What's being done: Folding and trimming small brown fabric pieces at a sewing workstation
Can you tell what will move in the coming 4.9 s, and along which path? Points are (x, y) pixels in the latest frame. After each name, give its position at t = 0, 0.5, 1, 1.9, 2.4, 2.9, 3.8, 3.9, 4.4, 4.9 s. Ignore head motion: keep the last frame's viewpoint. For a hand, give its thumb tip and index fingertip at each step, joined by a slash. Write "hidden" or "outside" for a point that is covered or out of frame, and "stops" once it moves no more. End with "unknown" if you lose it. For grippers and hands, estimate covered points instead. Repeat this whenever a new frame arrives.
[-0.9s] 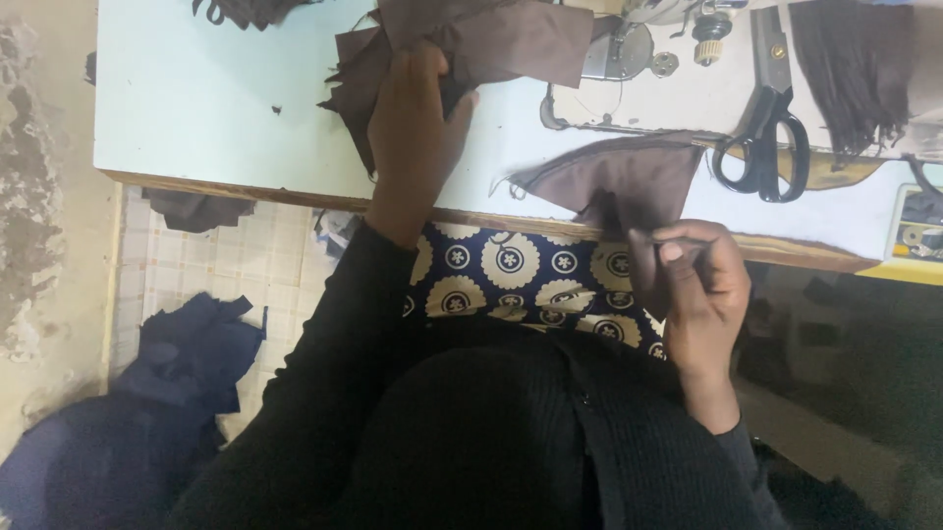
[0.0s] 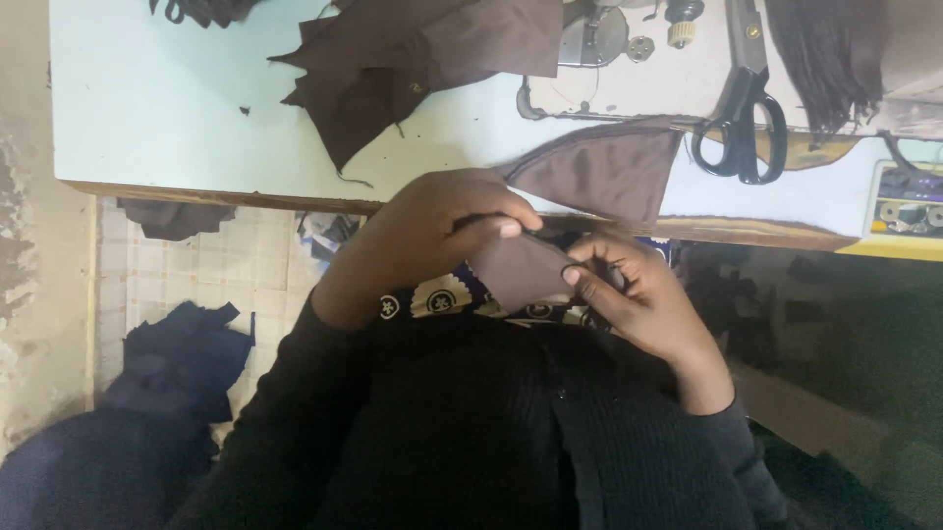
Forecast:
brown triangular fabric piece: (522, 269) (601, 179) (609, 170) hidden hidden hidden hidden hidden hidden hidden
brown triangular fabric piece: hidden hidden (680, 251) (603, 188) (591, 169) hidden hidden hidden hidden hidden
brown triangular fabric piece: (498, 40) (498, 40) (498, 40) (498, 40) (514, 33) (553, 188) (557, 243) (547, 281) (600, 173) (595, 155)
left hand: (519, 222)/(540, 220) (519, 174)/(521, 164) (520, 154)/(519, 142) (533, 178)/(534, 173) (506, 23)/outside (548, 218)/(559, 193) (545, 185)/(598, 199) (581, 230)/(622, 190) (527, 159)/(524, 154) (612, 275)/(627, 207)
right hand: (572, 275)/(566, 270) (660, 157)/(671, 158) (683, 196)/(683, 188) (663, 158)/(675, 155) (652, 147)/(686, 122) (574, 206)/(577, 140) (601, 269)/(602, 199) (568, 255)/(571, 250) (641, 148)/(663, 148) (610, 232)/(619, 234)

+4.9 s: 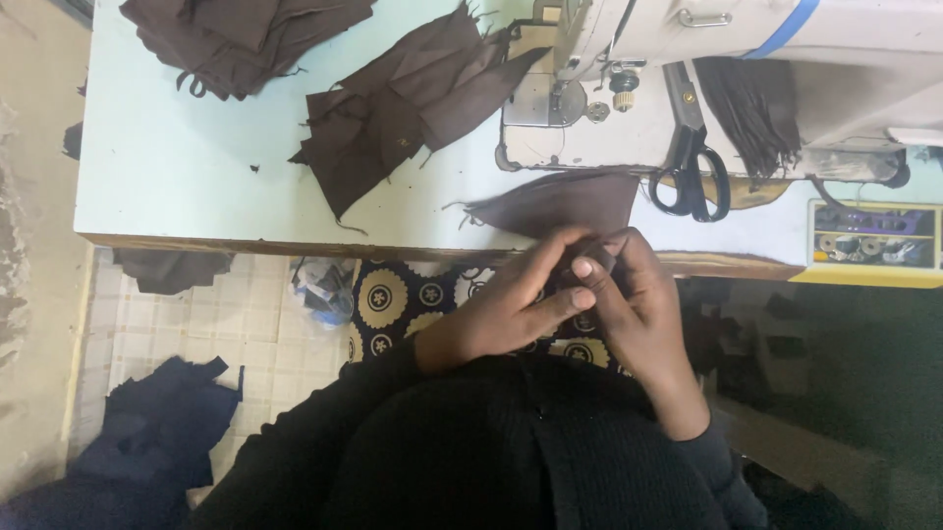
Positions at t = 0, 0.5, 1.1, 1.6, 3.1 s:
brown triangular fabric piece: (586, 272) (568, 245) (559, 213) (546, 207) hidden
brown triangular fabric piece: (479, 97) (479, 97) (492, 92) (479, 128) (557, 211)
left hand: (586, 302)/(595, 242) (509, 232)/(507, 230) (496, 114)/(476, 90) (489, 123)/(474, 113) (485, 208)/(485, 202)
right hand: (584, 266)/(592, 267) (634, 214)/(635, 211) (621, 181)/(641, 168) (576, 235)/(620, 189) (605, 187)/(619, 183)

